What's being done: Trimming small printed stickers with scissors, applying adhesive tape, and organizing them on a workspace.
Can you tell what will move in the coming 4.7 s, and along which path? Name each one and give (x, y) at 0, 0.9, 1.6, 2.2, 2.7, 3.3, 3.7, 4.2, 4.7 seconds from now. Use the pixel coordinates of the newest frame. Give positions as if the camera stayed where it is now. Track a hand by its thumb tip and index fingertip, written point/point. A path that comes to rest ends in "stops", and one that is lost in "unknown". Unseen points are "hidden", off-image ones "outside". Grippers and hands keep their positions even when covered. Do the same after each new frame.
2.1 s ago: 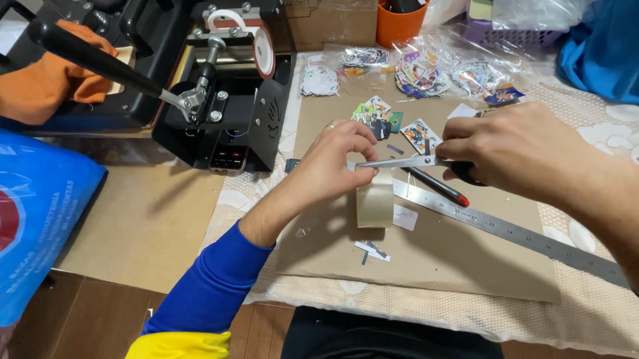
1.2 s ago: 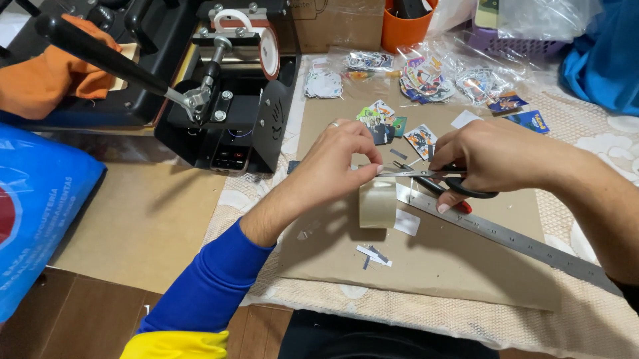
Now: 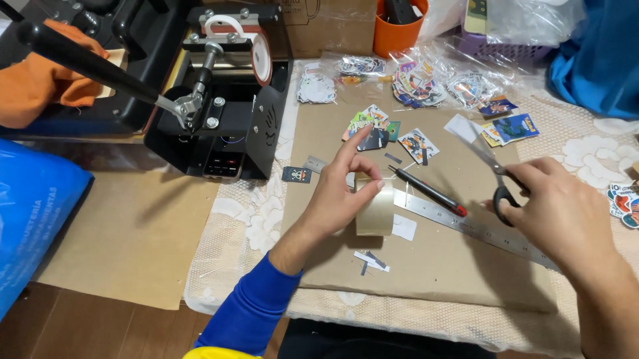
black-handled scissors: (498, 171) (497, 184) stops
roll of clear tape: (374, 209) (374, 206) (377, 206) (510, 167) (588, 157) stops
left hand: (378, 183)/(368, 126) (376, 184)/(361, 127) (376, 187)/(365, 130) (342, 199)/(347, 160) (401, 284)/(423, 223) (375, 236)/(373, 208) (392, 231)/(398, 205) (392, 236)/(394, 215) (394, 236)/(396, 223)
right hand: (499, 205)/(505, 174) (390, 183)/(397, 183) (385, 198)/(413, 172) (497, 198)/(511, 202) (462, 212)/(458, 199) (437, 240)/(439, 244) (422, 247)/(423, 205) (416, 242)/(419, 203) (413, 246)/(418, 205)

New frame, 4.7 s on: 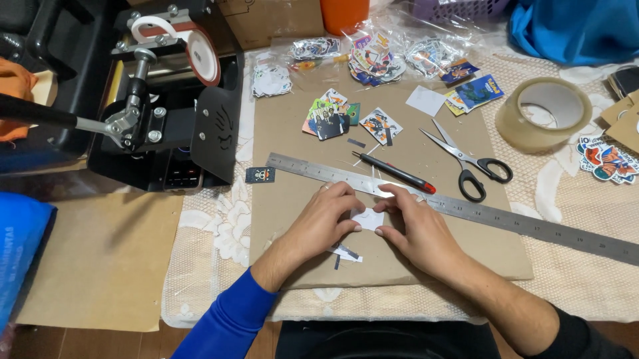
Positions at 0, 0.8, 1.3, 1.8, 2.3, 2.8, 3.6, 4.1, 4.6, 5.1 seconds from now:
small dark sticker with white backing: (368, 219) (377, 228) (376, 233) (373, 227) (362, 226) (351, 231) (346, 236) (348, 229) (357, 225) (353, 220)
left hand: (359, 226)/(360, 211) (354, 220)/(365, 208) (357, 232)/(366, 215) (359, 229)/(360, 213) (359, 235)/(356, 222) (350, 234)/(351, 221) (342, 239)/(350, 225) (344, 235)/(347, 224) (342, 229)/(342, 220) (342, 214)/(336, 194)
right hand: (380, 232)/(380, 190) (400, 229)/(432, 166) (404, 238)/(447, 173) (401, 237)/(439, 186) (373, 238)/(390, 196) (372, 228)/(357, 206) (359, 235)/(349, 206) (361, 233)/(355, 176) (363, 233)/(371, 166) (365, 225)/(376, 170)

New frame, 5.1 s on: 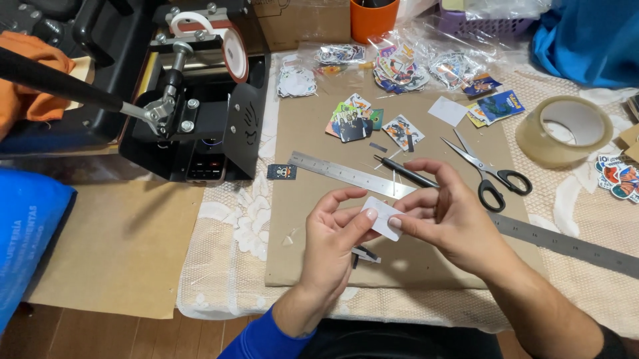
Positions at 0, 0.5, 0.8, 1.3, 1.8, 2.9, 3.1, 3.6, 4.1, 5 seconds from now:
small dark sticker with white backing: (382, 217) (376, 210) (389, 223) (383, 236) (385, 235) (383, 238) (386, 234) (393, 231) (374, 215) (381, 221)
left hand: (373, 211)/(366, 192) (361, 213)/(364, 199) (365, 219)/(374, 206) (370, 233)/(380, 217) (370, 235)/(378, 217) (371, 238)/(373, 221) (372, 233)/(373, 216) (375, 229)/(375, 213) (361, 209)/(355, 193) (381, 221)/(359, 178)
right hand: (395, 223)/(405, 172) (426, 217)/(427, 208) (413, 248)/(424, 253) (399, 249)/(414, 256) (400, 240)/(415, 250) (395, 238)/(412, 237) (400, 236)/(414, 233) (374, 234)/(382, 237) (394, 228)/(389, 208) (398, 221)/(395, 224)

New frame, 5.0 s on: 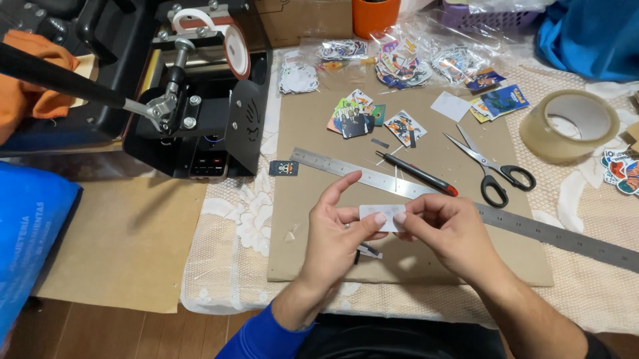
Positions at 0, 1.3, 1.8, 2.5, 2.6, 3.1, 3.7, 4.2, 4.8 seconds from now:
small dark sticker with white backing: (381, 217) (346, 101) stops
orange and black character sticker: (405, 128) (399, 127) (414, 119) (433, 136) (425, 142) (365, 162) (367, 153) (358, 140) (360, 145)
black and red utility knife: (418, 175) (418, 175) (418, 175) (418, 175) (418, 175) (407, 168) (452, 133) (470, 131) (470, 131)
long steel ruler: (483, 214) (483, 214) (483, 214) (483, 214) (483, 214) (483, 214) (483, 214) (416, 188) (416, 183)
left hand: (381, 218)/(360, 175) (349, 129)/(360, 120) (375, 140)/(375, 141) (367, 156)/(366, 157) (368, 148)/(366, 151) (364, 165)/(364, 154) (360, 167)/(359, 159) (353, 154)/(354, 169) (358, 159)/(357, 165)
right hand: (398, 217)/(396, 221) (407, 147)/(408, 128) (436, 126)/(436, 122) (461, 132)/(461, 130) (449, 146)/(452, 140) (422, 169)/(414, 154) (471, 151)/(463, 144) (424, 203)/(420, 180) (436, 192)/(430, 188)

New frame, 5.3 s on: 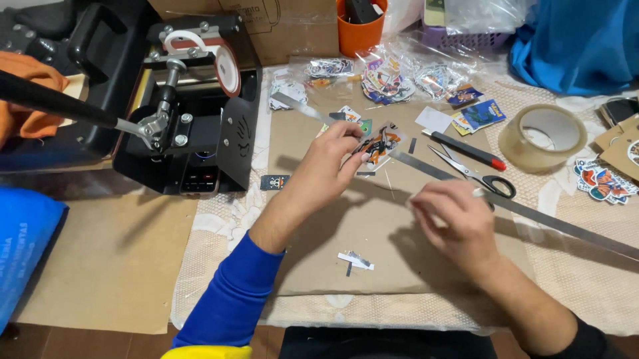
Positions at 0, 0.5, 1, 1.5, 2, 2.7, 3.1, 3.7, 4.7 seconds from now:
orange and black character sticker: (379, 147) (398, 120) (399, 121) (394, 127) (397, 124) (390, 126) (391, 126) (369, 157) (407, 196)
long steel ruler: (449, 178) (459, 154) (458, 155) (451, 158) (453, 159) (446, 159) (448, 160) (450, 192) (459, 210)
dark gray paper strip: (412, 146) (399, 164) (379, 189) (348, 229) (353, 244) (353, 244) (353, 244) (353, 244) hidden
gray paper strip: (365, 174) (365, 174) (354, 228) (346, 225) hidden hidden hidden hidden hidden
thin white paper sliver: (381, 166) (381, 166) (374, 245) (374, 246) (374, 246) (374, 246) (374, 246) (374, 246) hidden
left hand: (364, 155)/(356, 159) (380, 133)/(373, 135) (379, 134)/(370, 137) (377, 140)/(368, 143) (378, 139)/(368, 143) (374, 139)/(364, 143) (372, 140)/(364, 145) (356, 169)/(348, 174) (398, 243)/(389, 230)
right hand: (414, 206)/(411, 199) (400, 130)/(398, 145) (351, 155)/(336, 165) (335, 200)/(321, 200) (327, 182)/(315, 192) (327, 226)/(324, 218) (423, 213)/(400, 184) (436, 212)/(367, 197) (413, 186)/(385, 178)

